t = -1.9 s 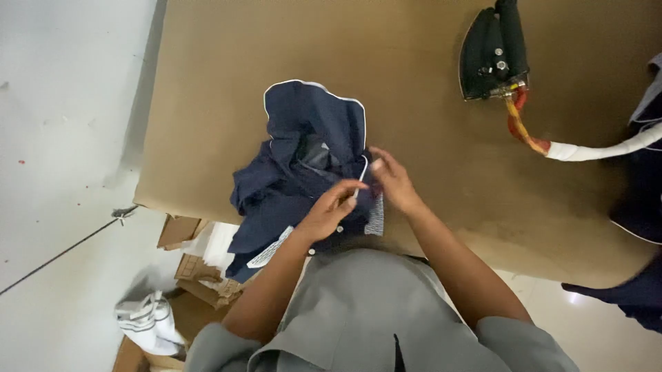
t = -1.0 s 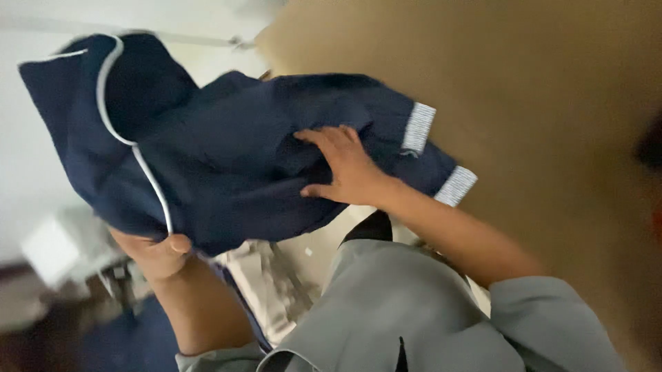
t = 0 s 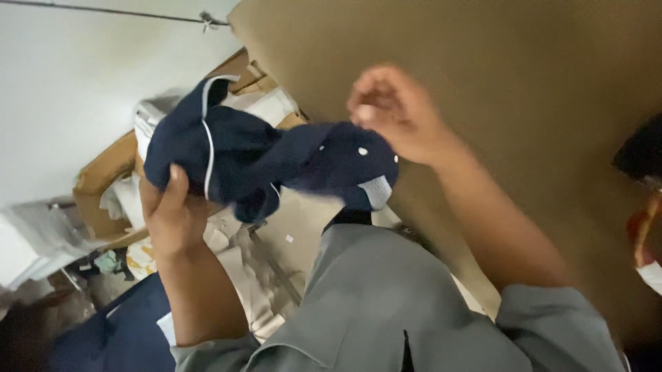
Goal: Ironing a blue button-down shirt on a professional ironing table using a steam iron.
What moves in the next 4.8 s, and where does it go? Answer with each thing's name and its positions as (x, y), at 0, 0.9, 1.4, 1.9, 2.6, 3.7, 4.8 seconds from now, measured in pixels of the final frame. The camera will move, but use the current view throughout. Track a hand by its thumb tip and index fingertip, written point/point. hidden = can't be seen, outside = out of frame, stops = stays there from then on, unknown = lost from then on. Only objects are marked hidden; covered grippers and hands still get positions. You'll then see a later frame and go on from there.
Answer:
navy button-down shirt with white piping: (264, 160) (221, 138) (281, 142) (282, 95) (422, 71) (434, 81) (434, 81)
left hand: (180, 164)/(180, 130) (102, 160)/(105, 147) (182, 168)/(169, 142) outside outside (415, 139)/(467, 134) (460, 172)/(489, 138)
right hand: (358, 111)/(357, 91) (317, 72)/(345, 83) (374, 145)/(388, 132) (509, 258)/(521, 249) (566, 292)/(575, 294) (600, 321)/(598, 322) unknown

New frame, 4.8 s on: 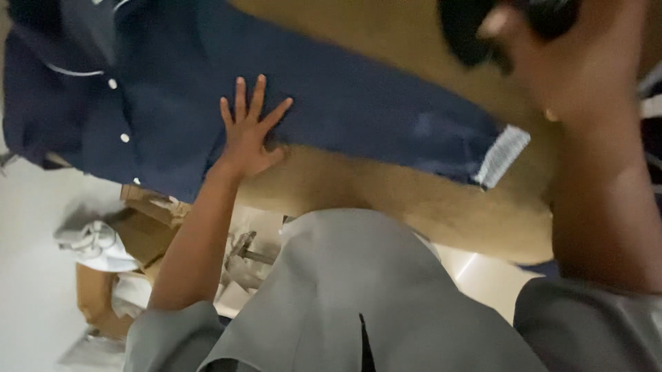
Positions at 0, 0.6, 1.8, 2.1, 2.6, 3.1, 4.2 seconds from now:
navy button-down shirt with white piping: (191, 93) (191, 93) (191, 93) (191, 93) (191, 93) (191, 93) (162, 95)
black steam iron with hose: hidden (326, 144) (265, 59) (206, 7) (289, 96) (512, 153) outside
left hand: (287, 152)/(287, 101) (219, 122)/(222, 67) (159, 6)/outside (86, 30)/(81, 14) (198, 127)/(202, 120) (350, 136)/(354, 111) (235, 162)/(215, 126)

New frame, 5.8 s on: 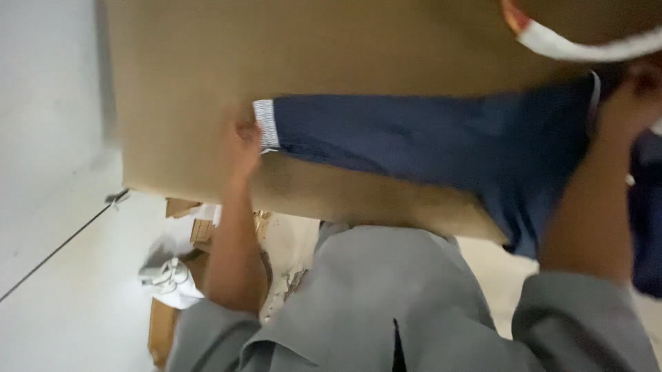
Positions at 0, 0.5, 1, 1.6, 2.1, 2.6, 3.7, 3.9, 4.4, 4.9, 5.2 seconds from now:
navy button-down shirt with white piping: (517, 150) (506, 154) (513, 163) (500, 162) (495, 163) (495, 176) stops
black steam iron with hose: hidden hidden hidden hidden hidden hidden (503, 4) (483, 114) (503, 120) (352, 147) (309, 121)
left hand: (255, 130)/(237, 110) (285, 118)/(260, 89) (288, 119)/(259, 87) (266, 113)/(250, 94) (260, 128)/(251, 111) (259, 132)/(254, 110) (269, 126)/(270, 117) (267, 124)/(268, 116) (270, 132)/(266, 124) (266, 142)/(260, 130) (232, 153)/(226, 140)

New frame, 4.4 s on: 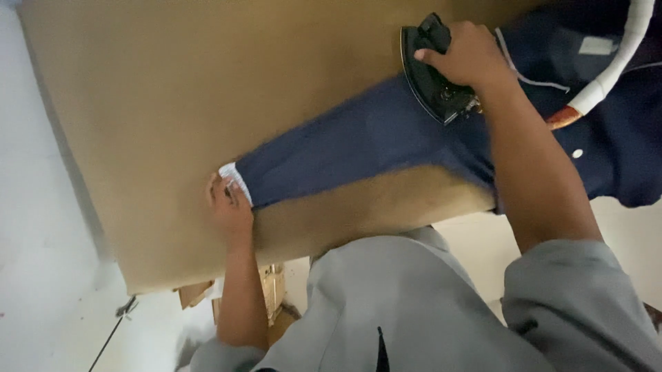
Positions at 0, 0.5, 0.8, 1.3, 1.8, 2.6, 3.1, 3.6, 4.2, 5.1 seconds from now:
navy button-down shirt with white piping: (471, 139) (471, 139) (471, 139) (471, 139) (471, 139) (471, 139) (471, 139) (488, 119) (314, 200) (363, 175)
black steam iron with hose: (437, 70) (277, 182) (201, 186) (194, 205) (323, 175) (231, 172) (386, 96) outside hidden hidden
left hand: (233, 185)/(228, 179) (233, 196)/(224, 187) (209, 220)/(199, 211) (150, 235)/(152, 221) (239, 161)/(236, 159) (193, 204)/(196, 197) (250, 200)/(241, 191) (298, 137)/(290, 135) (59, 228)/(52, 238) (215, 178)/(212, 183)
right hand: (417, 53)/(444, 57) (288, 161)/(309, 144) (237, 159)/(257, 145) (211, 219)/(236, 202) (344, 173)/(370, 159) (237, 180)/(259, 162) (377, 98)/(403, 90) outside (480, 178)/(504, 164) unknown

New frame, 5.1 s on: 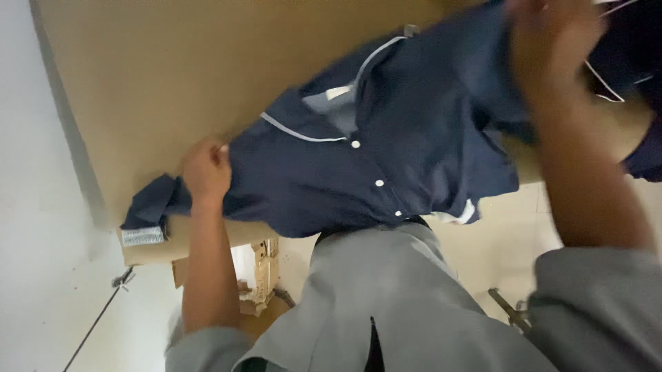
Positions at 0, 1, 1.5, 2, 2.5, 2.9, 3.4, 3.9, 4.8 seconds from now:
navy button-down shirt with white piping: (372, 150) (375, 160) (375, 162) (375, 165) (370, 166) (369, 173) (375, 166) (382, 161) (384, 160)
left hand: (224, 147)/(220, 152) (250, 211)/(224, 204) (267, 133)/(260, 118) (309, 125)/(299, 110) (295, 97)/(293, 87) (345, 98)/(325, 95) (388, 113)/(374, 122) (390, 79)/(383, 81) (386, 138)/(370, 136)

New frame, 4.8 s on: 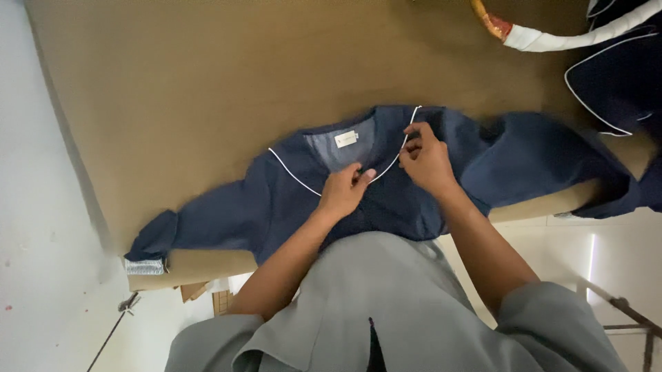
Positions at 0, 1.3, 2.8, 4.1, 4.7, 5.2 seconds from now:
navy button-down shirt with white piping: (374, 191) (383, 188) (353, 187) (353, 187) (353, 195) (365, 186)
black steam iron with hose: hidden hidden hidden (363, 130) (369, 45) (427, 141)
left hand: (374, 172)/(361, 166) (378, 96)/(366, 112) (398, 186)/(398, 164) (275, 158)/(263, 137) (237, 166)/(240, 164) (379, 114)/(391, 103)
right hand: (407, 153)/(407, 133) (436, 95)/(440, 88) unknown

